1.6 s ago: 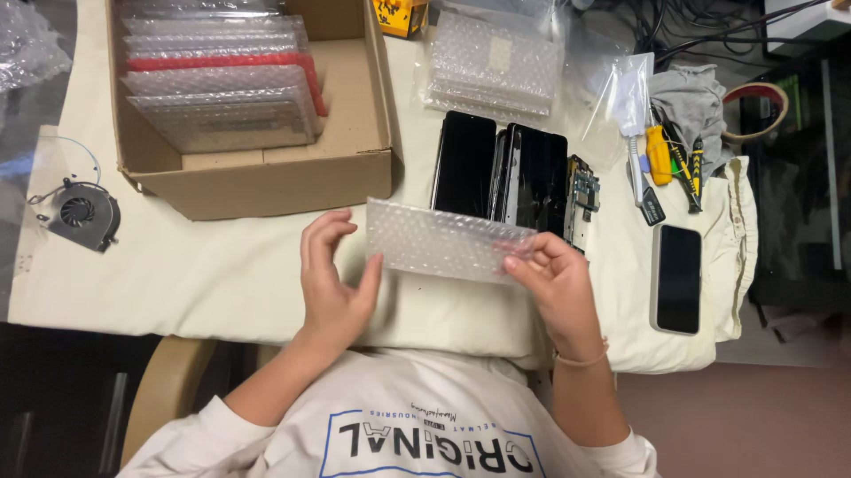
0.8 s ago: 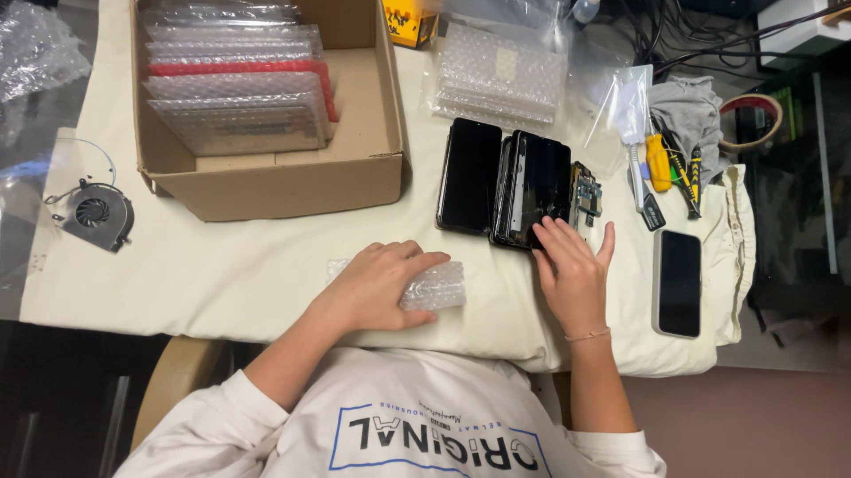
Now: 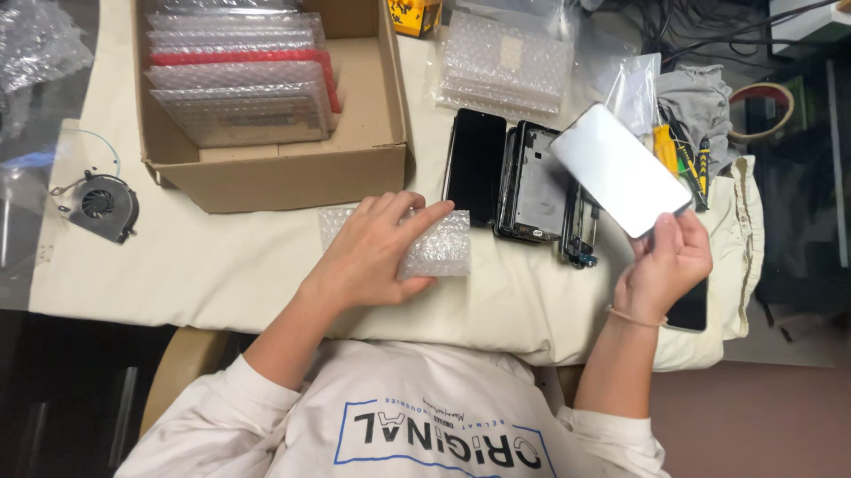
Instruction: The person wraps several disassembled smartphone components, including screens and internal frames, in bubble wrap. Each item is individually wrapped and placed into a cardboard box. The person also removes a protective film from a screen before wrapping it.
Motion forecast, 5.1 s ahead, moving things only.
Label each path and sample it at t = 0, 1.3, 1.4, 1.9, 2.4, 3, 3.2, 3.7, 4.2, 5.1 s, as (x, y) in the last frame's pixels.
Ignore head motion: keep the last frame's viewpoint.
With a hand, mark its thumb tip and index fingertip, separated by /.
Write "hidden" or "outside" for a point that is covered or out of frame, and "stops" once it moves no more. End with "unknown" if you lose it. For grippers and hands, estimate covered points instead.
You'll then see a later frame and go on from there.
bubble wrap pouch: (395, 242) (408, 243) (409, 242) (405, 243) (435, 223) (442, 226) (448, 226) (405, 194) (254, 120) (259, 111)
phone screen with white back: (621, 170) (425, 247) (421, 246) (412, 248) (443, 230) (440, 232) (441, 230) (406, 195) (259, 122) (262, 114)
left hand: (430, 278)/(448, 207) (437, 284)/(470, 200) (437, 284)/(473, 201) (438, 281)/(464, 200) (363, 217)/(291, 161) (361, 212)/(381, 206) (376, 213)/(393, 210) (341, 200)/(331, 195) (191, 133)/(182, 125) (183, 101)/(189, 105)
right hand: (664, 214)/(672, 204) (495, 246)/(502, 230) (487, 247)/(496, 232) (478, 237)/(484, 228) (519, 231)/(519, 224) (521, 239)/(524, 246) (516, 240)/(517, 238) (471, 198)/(481, 200) (338, 116)/(332, 111) (328, 108)/(336, 99)

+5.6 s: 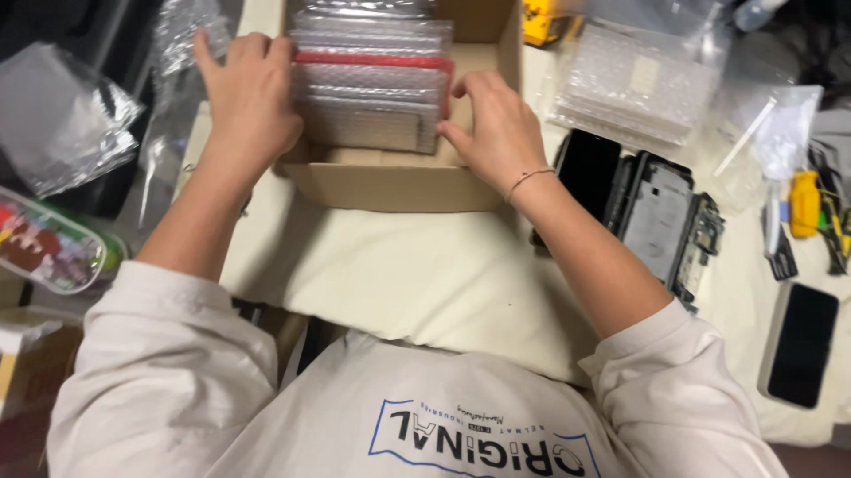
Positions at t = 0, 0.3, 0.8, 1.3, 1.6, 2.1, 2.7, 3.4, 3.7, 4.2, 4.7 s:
bubble wrap pouch: (638, 76) (638, 76) (638, 76) (665, 96) (680, 164) (550, 276) (513, 268) (502, 260) (490, 245) (487, 243) (519, 266)
phone screen with gray backplate: (657, 219) (657, 219) (657, 219) (657, 219) (657, 219) (657, 219) (657, 219) (667, 222) (678, 265) (614, 296) (576, 285)
left hand: (277, 116)/(283, 57) (422, 115)/(452, 63) (574, 100)/(570, 62) (607, 79)/(591, 85) (600, 161)/(597, 144) (551, 324)/(615, 249) (522, 313)/(557, 244) (515, 304)/(546, 234) (510, 295)/(536, 211) (501, 300)/(538, 194) (523, 315)/(583, 238)
right hand: (438, 128)/(458, 99) (592, 146)/(597, 132) (684, 124)/(691, 112) (751, 132)/(755, 118) (746, 219)/(738, 217) (600, 310)/(603, 313) (641, 266)/(668, 271) (647, 254)/(692, 253) (665, 319)/(726, 268) (623, 353)/(671, 283) (602, 337)/(635, 252)

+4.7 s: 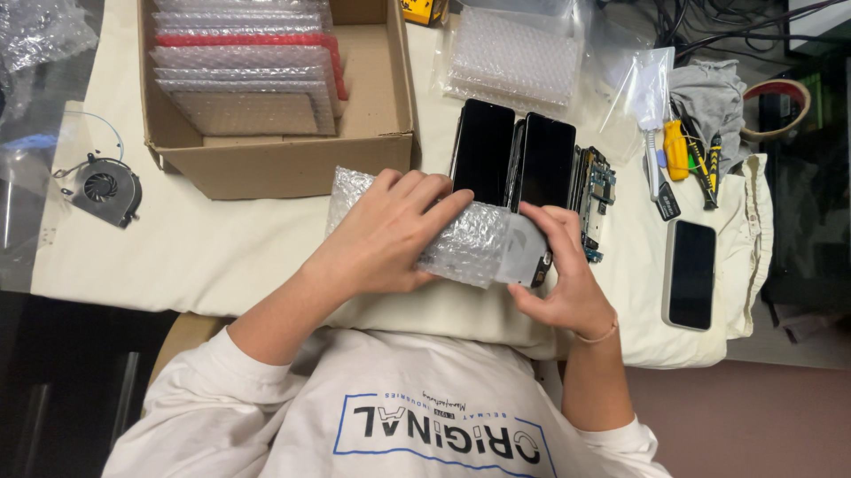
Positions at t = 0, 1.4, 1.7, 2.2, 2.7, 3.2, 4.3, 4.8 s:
bubble wrap pouch: (420, 228) (450, 220) (443, 220) (288, 119) (276, 118) (279, 119) (250, 122) (250, 122)
phone screen with gray backplate: (479, 240) (438, 219) (431, 219) (274, 119) (267, 118) (271, 119) hidden hidden
left hand: (434, 277)/(471, 190) (397, 217)/(398, 152) (366, 211)/(378, 197) (185, 120)/(198, 119) (203, 119)/(203, 121) (175, 96)/(190, 105) (489, 45)/(484, 21) (499, 60)/(480, 29)
right hand: (510, 287)/(526, 202) (513, 234)/(517, 206) (526, 217)/(521, 203) (364, 113)/(360, 117) (341, 118)/(340, 114) (325, 119)/(348, 113) (569, 97)/(579, 82) (564, 92)/(581, 79)

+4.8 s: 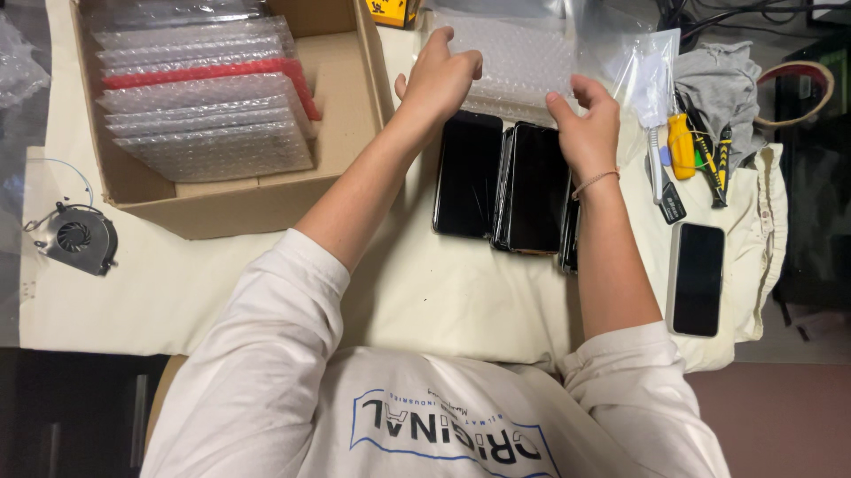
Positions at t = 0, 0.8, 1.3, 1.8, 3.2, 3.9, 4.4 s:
bubble wrap pouch: (508, 64) (457, 255) (408, 280) (390, 264) (374, 248) (372, 253) (389, 260)
phone screen with orange flex cable: (536, 189) (536, 189) (536, 189) (536, 189) (582, 215) (527, 279) (481, 274)
left hand: (472, 73)/(453, 32) (406, 292)/(383, 252) (413, 312)/(440, 245) (404, 301)/(416, 236) (390, 292)/(400, 220) (392, 303)/(392, 199) (399, 310)/(424, 214)
right hand: (550, 94)/(570, 77) (503, 282)/(504, 286) (458, 308)/(464, 317) (500, 235)/(553, 217) (598, 237)/(597, 249) (554, 289)/(554, 289) (516, 276)/(519, 279)

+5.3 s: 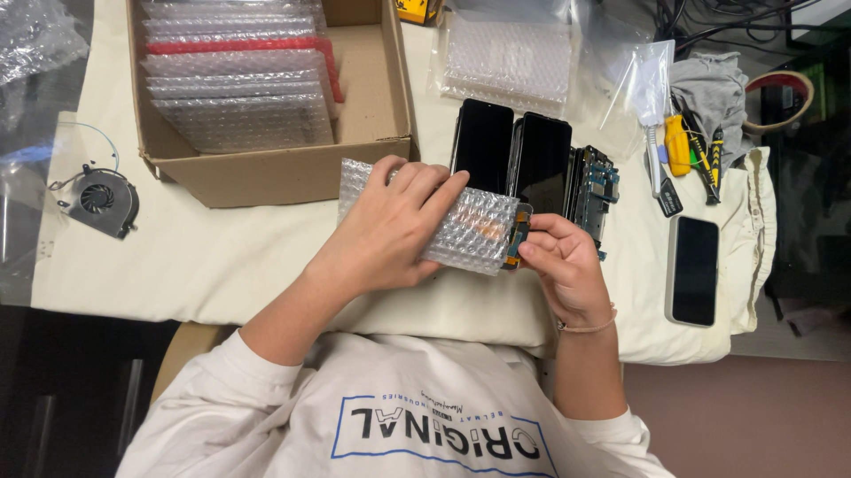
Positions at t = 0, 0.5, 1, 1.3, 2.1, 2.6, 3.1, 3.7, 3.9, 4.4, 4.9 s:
bubble wrap pouch: (427, 216) (425, 216) (427, 219) (417, 230) (318, 151) (274, 122) (272, 121) (252, 125) stops
phone screen with orange flex cable: (455, 226) (443, 223) (435, 225) (422, 232) (312, 150) (273, 123) (271, 123) (255, 128) stops
left hand: (433, 262)/(465, 175) (426, 263)/(461, 172) (432, 264)/(468, 176) (419, 273)/(456, 184) (246, 144)/(243, 144) (188, 125)/(192, 131) (176, 106)/(186, 119) (208, 126)/(182, 75) (327, 128)/(319, 101) (502, 91)/(454, 45) (503, 87)/(468, 40)
right hand: (526, 247)/(524, 225) (510, 247)/(512, 236) (492, 254)/(508, 210) (513, 211)/(479, 189) (360, 162)/(356, 155) (324, 130)/(332, 119) (321, 116)/(328, 108) (317, 113)/(326, 93) (395, 132)/(399, 128) (558, 85)/(577, 64) (579, 91)/(581, 76)

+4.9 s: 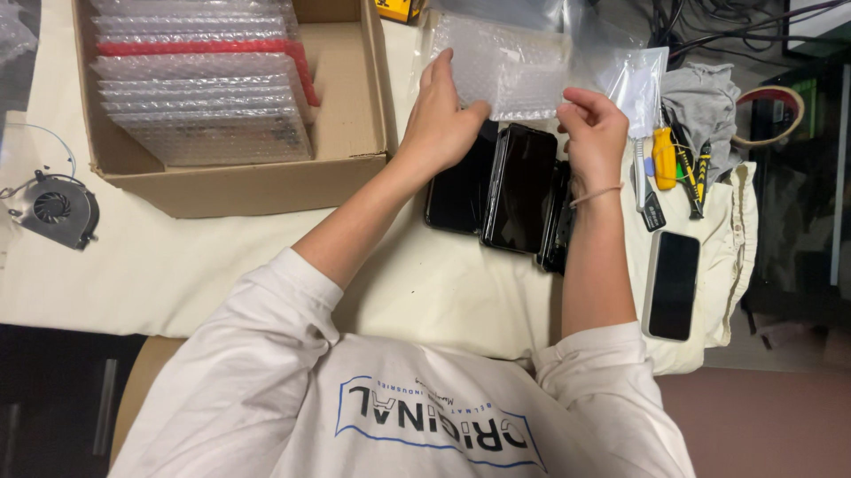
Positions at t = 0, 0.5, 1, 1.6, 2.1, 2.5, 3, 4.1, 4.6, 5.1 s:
bubble wrap pouch: (503, 69) (497, 173) (412, 262) (389, 253) (378, 237) (375, 238) (371, 229) (384, 234) (400, 233) (390, 244)
phone screen with black internal frame: (521, 187) (521, 187) (521, 187) (521, 187) (563, 191) (544, 219) (552, 224) (462, 241) (410, 237) (395, 247)
left hand: (480, 105)/(446, 51) (421, 190)/(411, 154) (429, 327)/(469, 233) (404, 297)/(433, 221) (392, 277)/(421, 209) (391, 280)/(419, 208) (385, 273)/(420, 199) (400, 280)/(438, 192) (411, 283)/(458, 197) (405, 289)/(450, 205)
right hand: (561, 107)/(564, 92) (553, 213)/(562, 204) (483, 281)/(488, 275) (487, 234)/(540, 209) (594, 234)/(567, 221) (610, 237)/(566, 240) (589, 249)/(582, 258) (536, 262)/(522, 241) (486, 261)/(482, 239) (456, 269)/(448, 241)

